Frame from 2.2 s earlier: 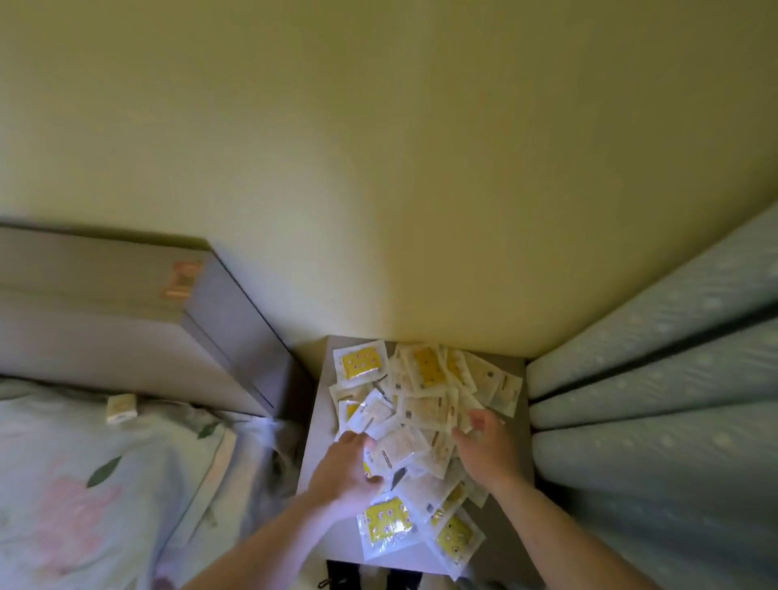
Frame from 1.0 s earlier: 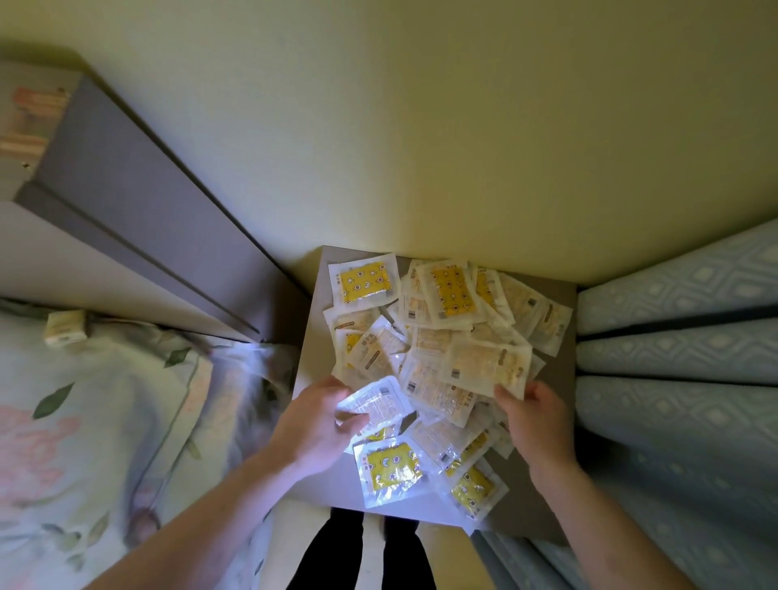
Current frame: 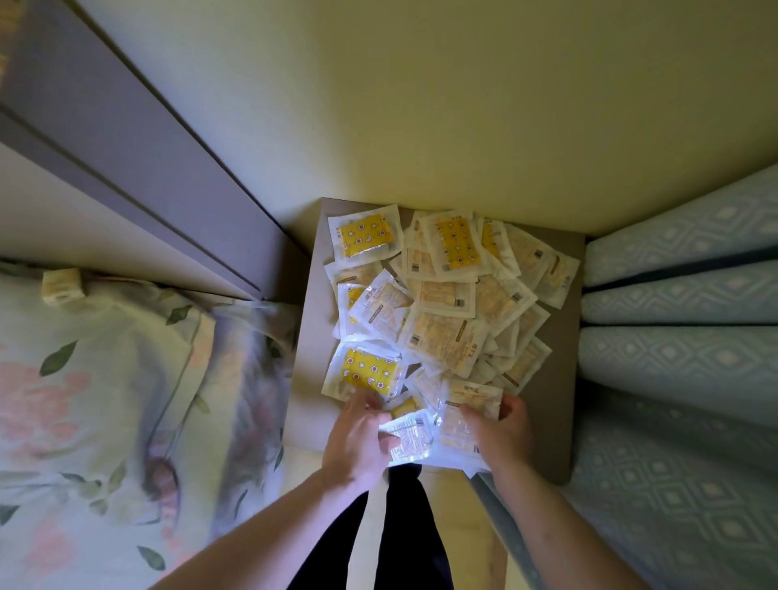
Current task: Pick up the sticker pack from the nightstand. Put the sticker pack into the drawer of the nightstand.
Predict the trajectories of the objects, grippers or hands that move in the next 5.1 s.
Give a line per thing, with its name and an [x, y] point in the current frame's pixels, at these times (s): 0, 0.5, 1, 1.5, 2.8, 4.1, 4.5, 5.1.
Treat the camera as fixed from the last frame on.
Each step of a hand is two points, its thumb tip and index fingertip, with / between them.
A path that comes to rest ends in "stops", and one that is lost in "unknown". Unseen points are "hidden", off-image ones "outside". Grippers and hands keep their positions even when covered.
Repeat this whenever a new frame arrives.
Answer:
bunch of white sticker packs, printed backs up: [407, 438] [396, 440] [326, 485] outside hidden hidden hidden hidden
bunch of white and yellow sticker packs: [467, 422] [487, 444] [539, 534] outside hidden hidden hidden hidden
left hand: [400, 436]/[397, 416] [369, 457]/[363, 456] [295, 491]/[308, 446] outside unknown
right hand: [461, 405]/[484, 398] [482, 425]/[487, 418] [528, 517]/[533, 515] outside unknown

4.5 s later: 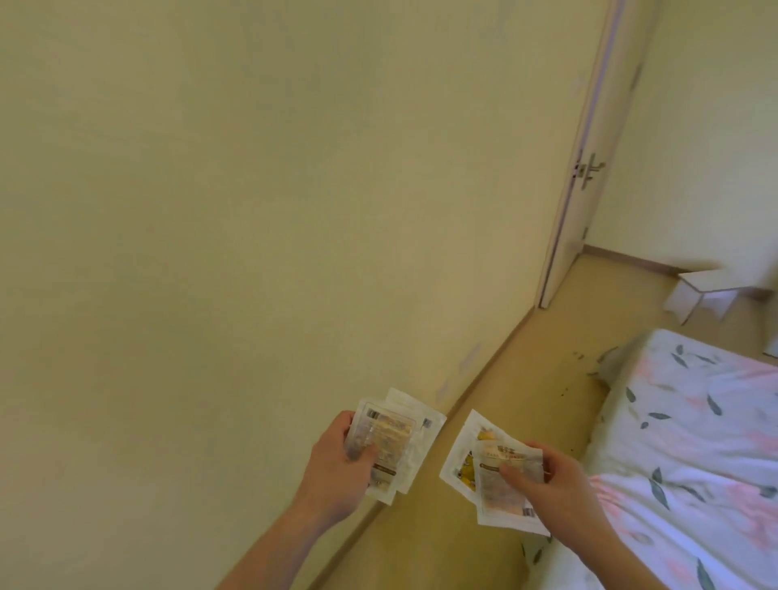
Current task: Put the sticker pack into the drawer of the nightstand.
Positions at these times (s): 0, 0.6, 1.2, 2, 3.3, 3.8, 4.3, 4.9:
bunch of white sticker packs, printed backs up: [394, 444] [491, 270] [606, 213] [655, 156] outside outside outside outside
bunch of white and yellow sticker packs: [497, 476] [574, 329] [664, 285] [698, 190] outside outside outside outside
left hand: [371, 446]/[378, 431] [477, 286]/[481, 277] [596, 230]/[605, 222] [640, 174]/[647, 168] outside outside outside outside
right hand: [503, 468]/[501, 456] [583, 325]/[585, 318] [673, 283]/[678, 280] [705, 187]/[707, 186] outside outside outside outside

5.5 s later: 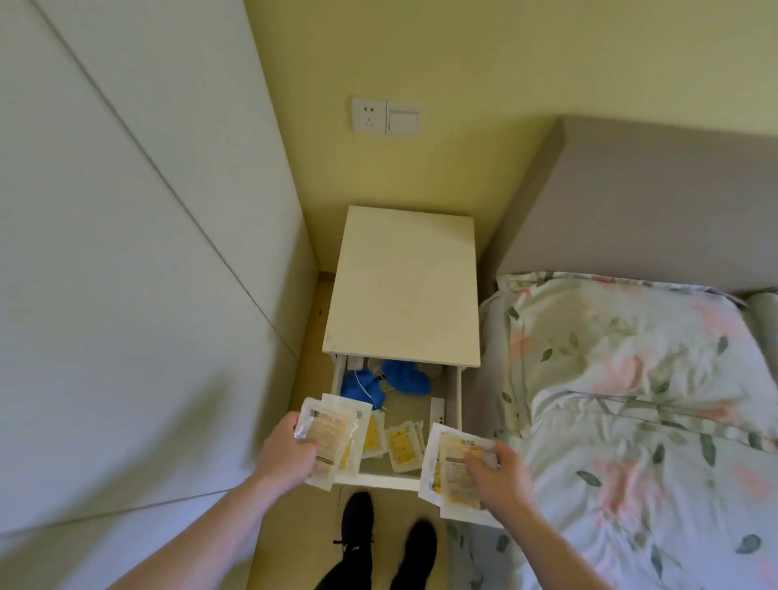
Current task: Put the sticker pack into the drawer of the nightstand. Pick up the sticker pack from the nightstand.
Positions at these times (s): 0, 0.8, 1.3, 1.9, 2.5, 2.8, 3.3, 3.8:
bunch of white sticker packs, printed backs up: [332, 438] [371, 416] [369, 417] [369, 421] [373, 426] [385, 419] [385, 419] hidden
bunch of white and yellow sticker packs: [461, 473] [415, 437] [406, 431] [410, 437] [407, 436] [412, 440] [412, 440] hidden
left hand: [316, 439]/[316, 417] [356, 425]/[355, 412] [355, 426]/[352, 412] [361, 438]/[360, 430] [363, 442]/[359, 434] [362, 449]/[364, 426] [427, 452]/[438, 436] outside
right hand: [465, 450]/[468, 448] [427, 433]/[426, 424] [406, 464]/[395, 424] [426, 435]/[416, 404] [416, 450]/[419, 424] [431, 458]/[429, 429] [500, 488]/[507, 454] outside

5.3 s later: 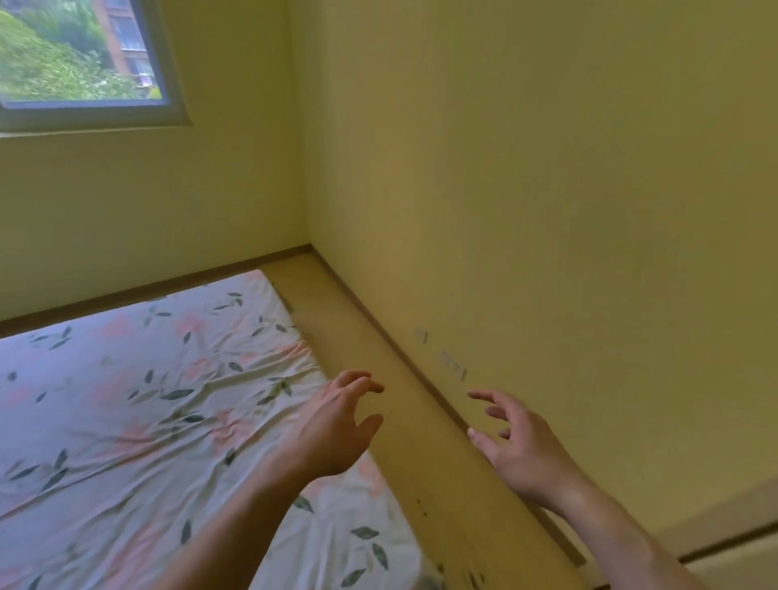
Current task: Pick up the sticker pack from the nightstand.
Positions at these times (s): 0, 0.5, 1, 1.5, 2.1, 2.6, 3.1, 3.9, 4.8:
left hand: [384, 411]/[384, 382] [450, 310]/[439, 293] [399, 266]/[381, 254] [333, 204]/[321, 196] [288, 154]/[276, 148] [219, 154]/[201, 149] [179, 129]/[163, 124] [108, 145]/[85, 142] outside
right hand: [467, 427]/[465, 393] [513, 306]/[505, 287] [438, 244]/[424, 229] [369, 185]/[359, 172] [313, 145]/[301, 135] [241, 126]/[226, 118] [196, 116]/[181, 108] [98, 124]/[77, 120] outside

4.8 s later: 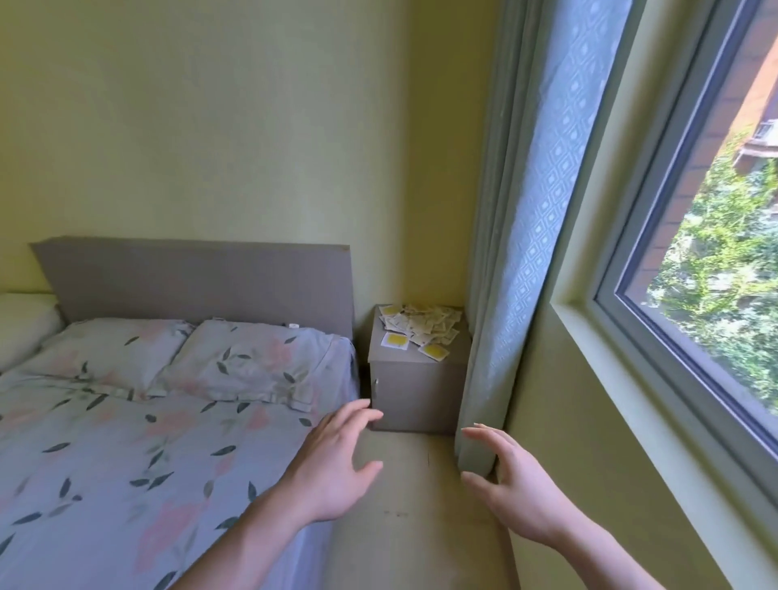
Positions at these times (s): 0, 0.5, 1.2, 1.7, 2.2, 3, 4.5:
bunch of yellow sticker packs: [395, 341] [395, 341] [395, 341] [395, 341] [399, 341] [391, 347] [390, 304]
bunch of yellow sticker packs: [434, 352] [434, 352] [434, 352] [434, 352] [433, 350] [426, 301] [443, 309]
left hand: [380, 456]/[381, 411] [360, 350]/[351, 322] [391, 302]/[388, 293] [390, 307]/[388, 304] [395, 340]/[396, 331] [394, 341]/[393, 338] [390, 300]/[384, 295]
right hand: [466, 476]/[462, 431] [427, 340]/[423, 319] [437, 307]/[438, 301] [437, 311]/[437, 308] [432, 354]/[438, 347] [423, 302]/[426, 304] [441, 311]/[442, 309]

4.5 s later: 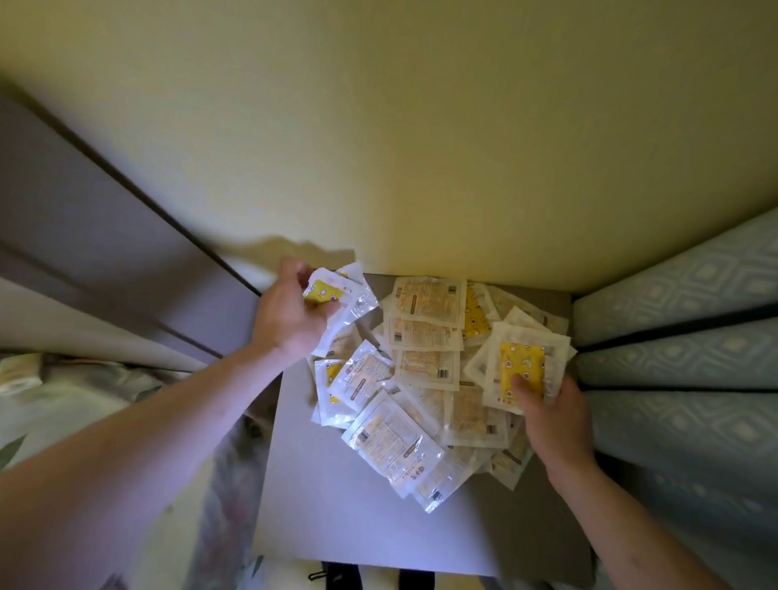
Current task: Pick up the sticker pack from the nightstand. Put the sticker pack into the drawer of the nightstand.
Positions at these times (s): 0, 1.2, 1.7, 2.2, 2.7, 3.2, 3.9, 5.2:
bunch of yellow sticker packs: [337, 300] [354, 521] outside hidden hidden hidden hidden hidden
bunch of yellow sticker packs: [523, 365] outside outside hidden hidden hidden hidden hidden
left hand: [336, 300]/[314, 280] [352, 533]/[331, 491] outside unknown
right hand: [514, 377]/[519, 359] outside outside unknown

